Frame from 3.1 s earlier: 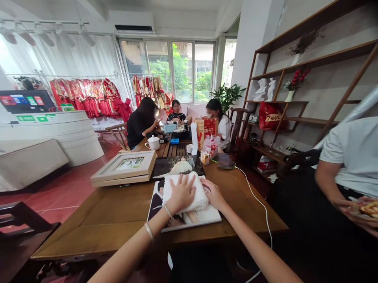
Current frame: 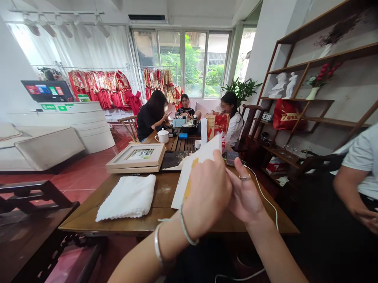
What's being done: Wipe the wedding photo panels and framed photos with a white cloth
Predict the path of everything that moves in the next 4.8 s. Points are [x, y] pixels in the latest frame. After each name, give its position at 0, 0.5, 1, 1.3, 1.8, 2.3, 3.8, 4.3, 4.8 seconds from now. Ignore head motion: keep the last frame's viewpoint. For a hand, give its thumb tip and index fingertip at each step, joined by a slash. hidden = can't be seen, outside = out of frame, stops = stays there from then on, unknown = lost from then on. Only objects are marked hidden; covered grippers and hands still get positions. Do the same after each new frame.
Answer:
white folded cloth: [127, 197] [127, 197] [127, 197] [127, 197] [127, 197] [127, 197] [169, 198] [168, 196] [170, 195]
wedding photo panel with white back and yellow stand: [196, 171] [212, 189] [200, 192] [199, 194] stops
left hand: [219, 171]/[220, 166] [191, 193]/[184, 184] [186, 219]/[172, 191] [185, 219]/[170, 190] [186, 218]/[170, 193] [146, 213]/[141, 194] [174, 188]/[174, 179] [166, 204]/[174, 203] [175, 209]/[179, 194]
right hand: [233, 158]/[206, 161] [235, 179]/[222, 179] [220, 184]/[219, 183] [217, 189]/[219, 191] [214, 188]/[220, 190] [213, 183]/[209, 179] stops

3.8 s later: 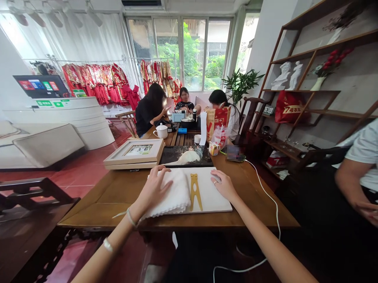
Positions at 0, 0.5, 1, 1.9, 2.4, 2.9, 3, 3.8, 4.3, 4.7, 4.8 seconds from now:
white folded cloth: [167, 193] [166, 191] [168, 190] [167, 190] [170, 197] [181, 194] [182, 202] [194, 198] [198, 176] [201, 198] [201, 205]
left hand: [173, 183]/[173, 174] [165, 199]/[172, 197] [174, 204]/[177, 189] [171, 198]/[180, 186] [170, 210]/[183, 188] [189, 210]/[200, 185] [190, 215]/[198, 186] [200, 211]/[205, 183] [208, 185]/[208, 167] [214, 215]/[213, 186] [212, 220]/[212, 190]

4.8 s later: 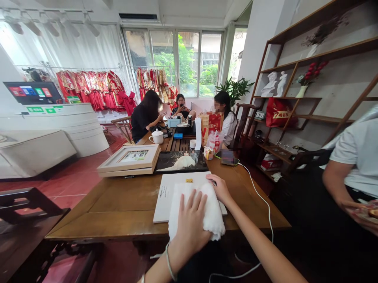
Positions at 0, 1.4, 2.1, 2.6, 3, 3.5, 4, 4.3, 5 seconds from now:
white folded cloth: [196, 211] [167, 183] [180, 192] [195, 181] [202, 212] [196, 195] [184, 206] [173, 188] [170, 185]
left hand: [207, 226]/[206, 196] [173, 186]/[173, 173] [187, 198]/[186, 181] [207, 188]/[204, 173] [221, 228]/[212, 197] [213, 201]/[202, 181] [192, 215]/[193, 192] [180, 194]/[183, 178] [177, 194]/[180, 176]

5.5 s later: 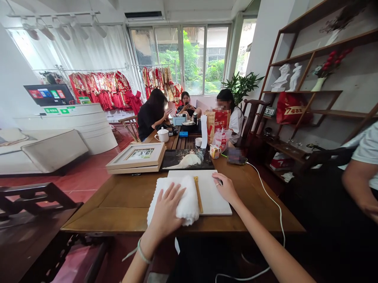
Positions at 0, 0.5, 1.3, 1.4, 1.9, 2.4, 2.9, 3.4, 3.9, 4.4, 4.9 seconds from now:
white folded cloth: [174, 201] [181, 182] [188, 188] [191, 183] [201, 196] [200, 183] [195, 194] [180, 183] [170, 207] [171, 180] [169, 207]
left hand: [179, 217]/[186, 190] [188, 190]/[191, 173] [195, 199]/[198, 177] [199, 192]/[199, 173] [217, 213]/[210, 185] [210, 191]/[206, 173] [200, 209]/[208, 188] [183, 192]/[188, 176] [166, 227]/[181, 196] [173, 189]/[179, 173] [168, 226]/[179, 194]

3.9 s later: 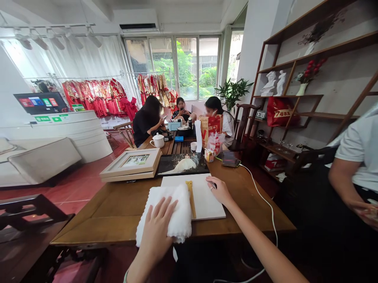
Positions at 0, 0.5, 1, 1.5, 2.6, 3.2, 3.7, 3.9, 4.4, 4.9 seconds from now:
white folded cloth: [165, 213] [167, 185] [164, 213] [177, 189] [192, 184] [192, 216] [189, 191] [191, 204] [177, 201] [166, 206]
left hand: [162, 234]/[177, 201] [169, 195]/[175, 178] [163, 232]/[175, 199] [181, 195]/[184, 179] [202, 195]/[201, 178] [198, 236]/[203, 204] [195, 200]/[199, 182] [194, 219]/[201, 196] [173, 215]/[185, 192] [168, 222]/[175, 197]

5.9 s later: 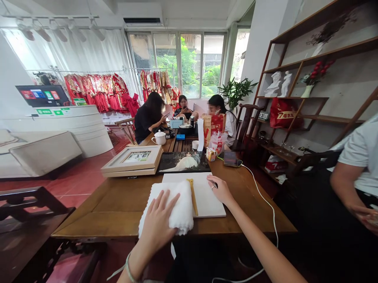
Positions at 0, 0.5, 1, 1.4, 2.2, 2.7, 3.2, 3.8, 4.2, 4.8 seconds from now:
white folded cloth: [167, 208] [178, 185] [176, 202] [189, 182] [191, 199] [182, 191] [171, 192] [168, 212] [172, 186] [169, 214]
left hand: [169, 224]/[178, 196] [186, 195]/[186, 177] [182, 215]/[184, 191] [200, 188]/[194, 177] [197, 210]/[195, 191] [191, 202]/[189, 182] [177, 202]/[181, 183] [174, 230]/[181, 199] [179, 193]/[180, 178] [174, 230]/[181, 200]

